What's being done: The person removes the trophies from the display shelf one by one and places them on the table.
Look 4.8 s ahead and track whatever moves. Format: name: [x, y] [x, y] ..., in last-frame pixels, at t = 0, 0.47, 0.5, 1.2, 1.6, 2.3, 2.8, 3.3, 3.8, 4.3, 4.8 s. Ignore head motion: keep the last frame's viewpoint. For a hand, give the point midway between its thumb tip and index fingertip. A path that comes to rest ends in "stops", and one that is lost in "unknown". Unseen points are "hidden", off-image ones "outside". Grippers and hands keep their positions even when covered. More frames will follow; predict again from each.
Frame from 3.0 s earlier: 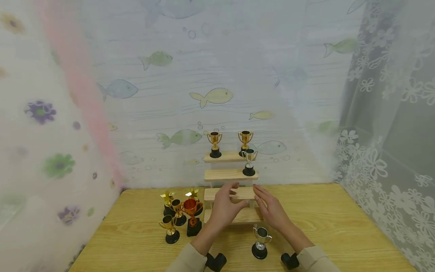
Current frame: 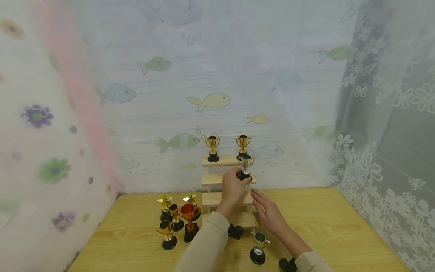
small silver trophy cup: [245, 168] [245, 169] [245, 170] [243, 173] [243, 176] [242, 185] [241, 193] [239, 200] [237, 209] [238, 218] [238, 223]
left hand: [246, 175] [246, 176] [246, 176] [244, 180] [243, 182] [242, 191] [242, 200] [240, 208] [238, 216] [238, 226] [237, 232]

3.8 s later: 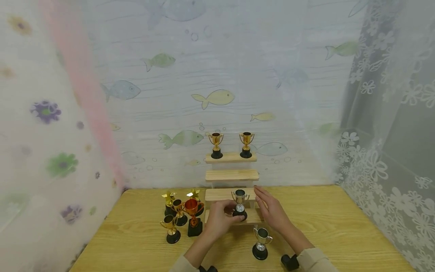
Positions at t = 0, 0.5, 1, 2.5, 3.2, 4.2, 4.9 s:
small silver trophy cup: [240, 205] [240, 214] [240, 219] [244, 246] [244, 250] stops
left hand: [241, 212] [240, 222] [240, 228] [242, 255] [239, 251] [228, 194] [222, 168]

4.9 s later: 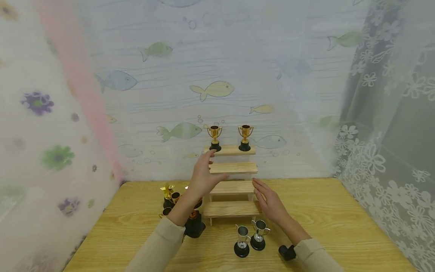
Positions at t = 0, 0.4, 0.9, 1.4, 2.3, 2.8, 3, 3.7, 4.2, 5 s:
small gold trophy cup: [215, 138] [215, 138] [215, 138] [215, 138] [214, 138] [215, 138] [215, 138] [216, 139] [217, 142] [216, 149]
left hand: [221, 161] [216, 147] [213, 141] [213, 142] [214, 145] [215, 145] [215, 145] [215, 147] [216, 149] [217, 156]

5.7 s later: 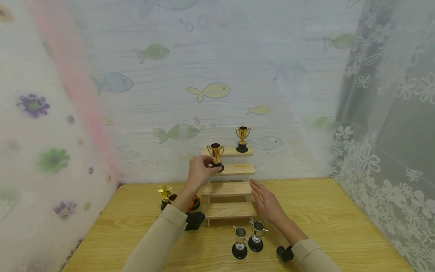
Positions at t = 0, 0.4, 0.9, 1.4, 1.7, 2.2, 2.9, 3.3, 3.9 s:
small gold trophy cup: [216, 157] [218, 162] [220, 172] [222, 182] [223, 189] [225, 200] [222, 216] [220, 223] [219, 228]
left hand: [217, 164] [218, 170] [220, 179] [221, 189] [222, 196] [223, 208] [221, 224] [218, 231] [218, 237]

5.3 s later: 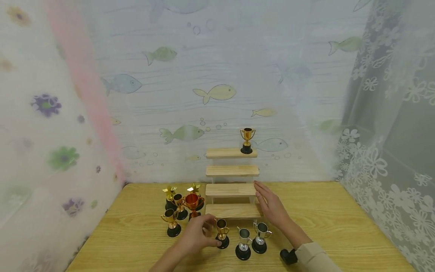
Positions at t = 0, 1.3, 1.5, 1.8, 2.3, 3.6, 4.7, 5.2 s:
left hand: [218, 233] [233, 185] [235, 174] [238, 162] [242, 149] [244, 147] [244, 148] [239, 151]

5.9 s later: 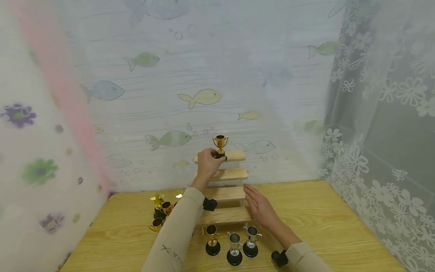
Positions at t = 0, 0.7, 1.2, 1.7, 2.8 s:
small gold trophy cup: [220, 148] [216, 153] [212, 162] [208, 168] [200, 188]
left hand: [221, 156] [217, 162] [213, 169] [209, 176] [201, 195]

